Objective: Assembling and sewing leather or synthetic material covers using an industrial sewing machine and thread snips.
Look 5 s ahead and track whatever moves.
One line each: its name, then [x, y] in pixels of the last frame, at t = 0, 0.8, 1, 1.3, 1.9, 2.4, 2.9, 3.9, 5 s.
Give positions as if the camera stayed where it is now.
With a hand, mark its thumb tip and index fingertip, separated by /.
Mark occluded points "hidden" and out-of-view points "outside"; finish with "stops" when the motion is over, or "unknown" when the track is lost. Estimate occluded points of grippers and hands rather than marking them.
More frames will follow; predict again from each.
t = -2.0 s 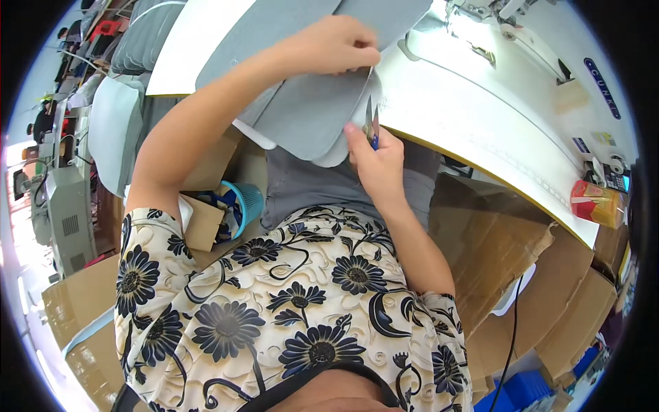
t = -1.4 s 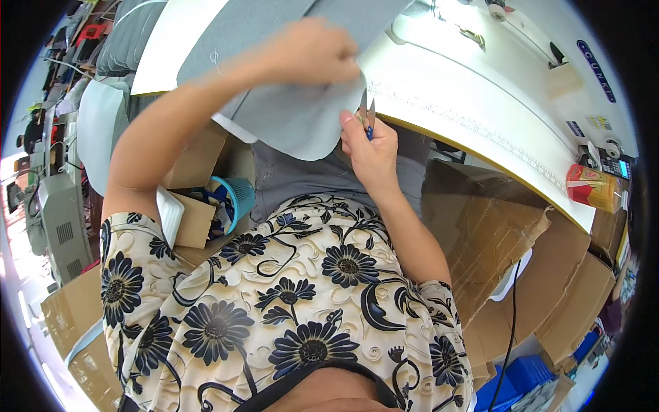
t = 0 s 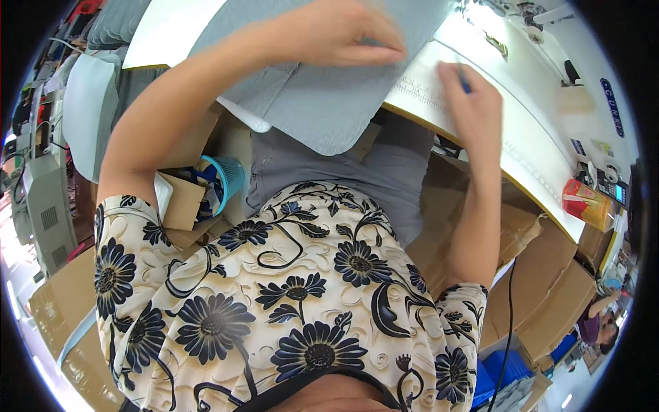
blue and green thread snips: [462, 80] [489, 65] [458, 68] [449, 57] [395, 39] [389, 36] [409, 7] [402, 8] [371, 32]
gray seamed fabric panel: [314, 51] [301, 43] [291, 43] [292, 42] [285, 14] [289, 25] [286, 20] [273, 19] [275, 16]
left hand: [391, 63]/[396, 53] [395, 70]/[382, 44] [378, 61]/[370, 49] [357, 39]/[352, 40] [347, 30]/[345, 34] [354, 45]/[348, 42] [355, 40]/[348, 38] [350, 15]/[344, 20] [355, 16]/[350, 14]
right hand: [441, 67]/[448, 73] [485, 82]/[488, 75] [446, 78]/[456, 64] [431, 68]/[438, 57] [412, 37]/[367, 57] [398, 33]/[368, 52] [389, 32]/[388, 40] [409, 33]/[394, 58] [376, 11]/[355, 46]

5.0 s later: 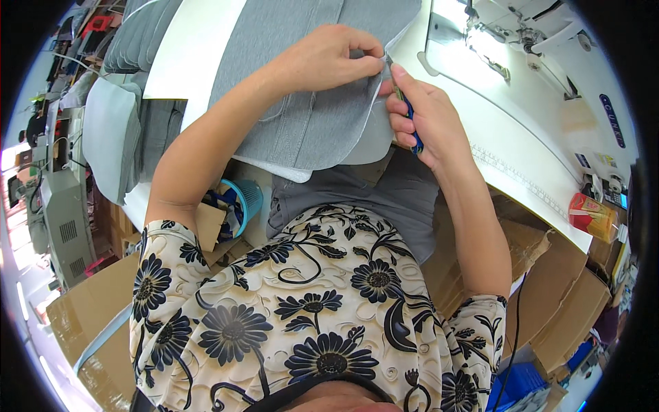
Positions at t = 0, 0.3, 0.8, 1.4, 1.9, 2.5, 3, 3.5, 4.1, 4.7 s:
blue and green thread snips: [405, 103] [445, 104] [425, 68] [546, 126] [533, 140] stops
gray seamed fabric panel: [307, 62] [305, 61] [300, 77] [322, 82] [294, 91] [322, 54] [391, 15] [351, 47] [372, 46] [381, 49]
white foam padding sheet: [198, 103] [198, 103] [198, 103] [198, 103] [235, 167] [268, 110] [329, 87] [308, 121] hidden hidden
left hand: [379, 67]/[372, 62] [371, 65]/[363, 63] [369, 47]/[361, 50] [395, 80]/[401, 49] [209, 94]/[200, 72] [222, 108]/[222, 89] [282, 79]/[281, 53] [260, 40]/[264, 36] outside outside
right hand: [398, 65]/[379, 94] [444, 68]/[419, 93] [413, 80]/[413, 91] [533, 122]/[547, 118] [503, 153]/[506, 138] [341, 119]/[343, 97] outside [353, 119]/[354, 107] [383, 63]/[378, 35] [394, 66]/[393, 42]

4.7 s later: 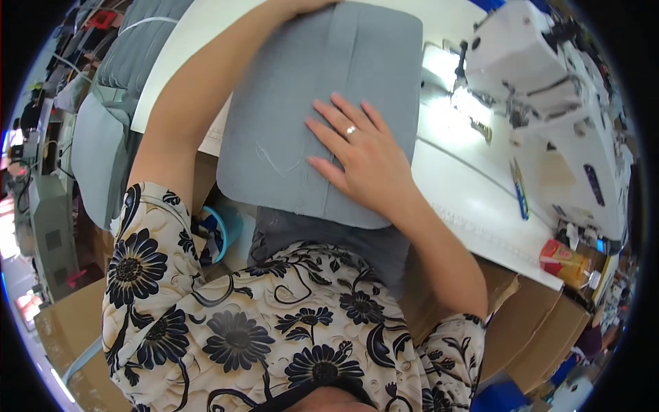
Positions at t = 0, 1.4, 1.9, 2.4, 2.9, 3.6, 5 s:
gray seamed fabric panel: [322, 113] [358, 191] [359, 208] [370, 170] [366, 164] [397, 156] [395, 156]
white foam padding sheet: hidden [368, 252] hidden hidden hidden hidden [397, 231]
left hand: [335, 0]/outside [360, 247]/[388, 238] [361, 278]/[387, 266] [433, 159]/[444, 143] [427, 152]/[437, 139] [471, 142]/[472, 126] [453, 169]/[438, 154]
right hand: [316, 162]/[316, 126] [386, 255]/[373, 248] [372, 286]/[363, 285] [446, 198]/[440, 183] [439, 184]/[437, 172] [477, 167]/[474, 160] [470, 176]/[464, 163]

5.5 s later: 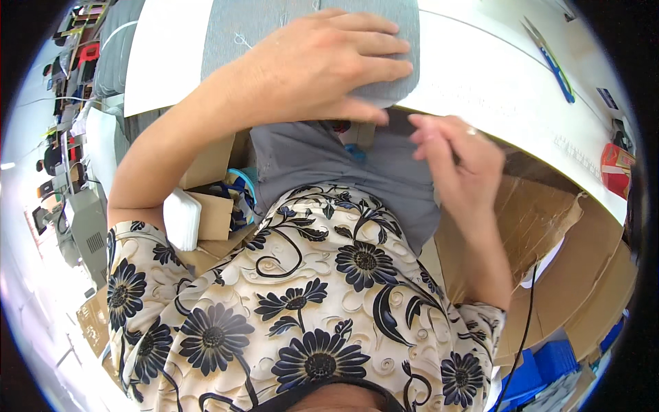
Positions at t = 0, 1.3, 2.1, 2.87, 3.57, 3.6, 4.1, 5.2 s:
gray seamed fabric panel: [312, 26] outside [298, 43] [298, 12] outside outside outside outside
white foam padding sheet: hidden [378, 75] hidden [360, 89] hidden hidden hidden hidden
left hand: [383, 93]/[406, 59] [349, 60]/[382, 46] [357, 82]/[369, 67] [385, 42]/[392, 25] outside outside [364, 17]/outside outside
right hand: [416, 118]/[411, 111] [417, 98]/[413, 74] [401, 94]/[398, 67] [419, 93]/[407, 64] [420, 38]/[405, 15] [422, 28]/[406, 6] [399, 6]/outside outside

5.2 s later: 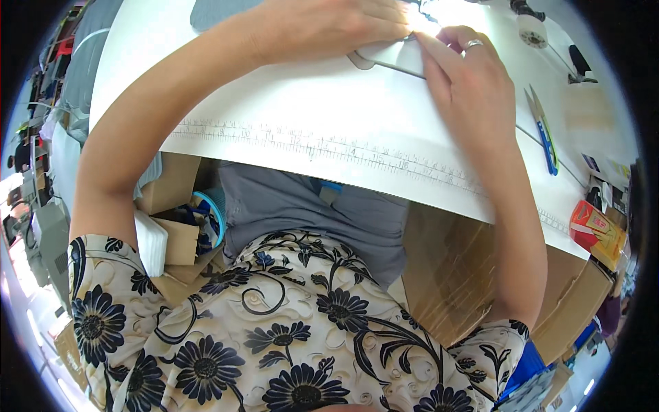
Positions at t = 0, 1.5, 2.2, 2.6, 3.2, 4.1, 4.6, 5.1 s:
gray seamed fabric panel: [247, 8] [253, 31] [273, 42] [273, 42] [278, 36] [241, 157] [259, 152] [269, 149]
white foam padding sheet: hidden hidden [229, 139] [235, 138] [244, 137] hidden hidden hidden
left hand: [379, 36]/[399, 25] [391, 24]/[377, 20] [413, 19]/[414, 8] [399, 38]/[408, 15] [401, 28]/[380, 26] [378, 138]/[382, 100] [323, 229]/[374, 216] [323, 222]/[362, 215]
right hand: [429, 55]/[421, 36] [442, 45]/[438, 39] [437, 52]/[426, 34] [426, 55]/[419, 39] [431, 57]/[419, 42] [415, 201]/[414, 179] [362, 232]/[340, 232] [365, 238]/[345, 247]

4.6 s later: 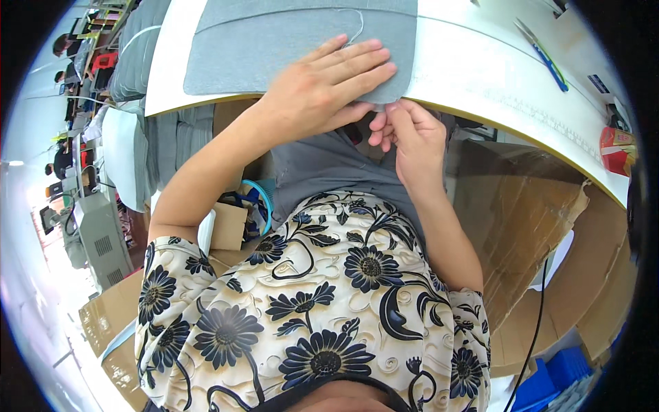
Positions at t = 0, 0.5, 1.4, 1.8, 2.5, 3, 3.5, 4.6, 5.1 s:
gray seamed fabric panel: [301, 36] [307, 29] [304, 9] [305, 6] [316, 40] [311, 47] [304, 27] [309, 8] outside
left hand: [359, 103]/[393, 69] [356, 89]/[384, 68] outside outside [381, 95]/[406, 66] [373, 96]/[395, 80] [375, 82]/[399, 68] outside outside
right hand: [393, 102]/[375, 107] [396, 102]/[381, 118] outside outside [406, 106]/[390, 107] [402, 100]/[389, 105] [425, 85]/[422, 63] [433, 73]/[422, 48] [429, 54]/[419, 31]

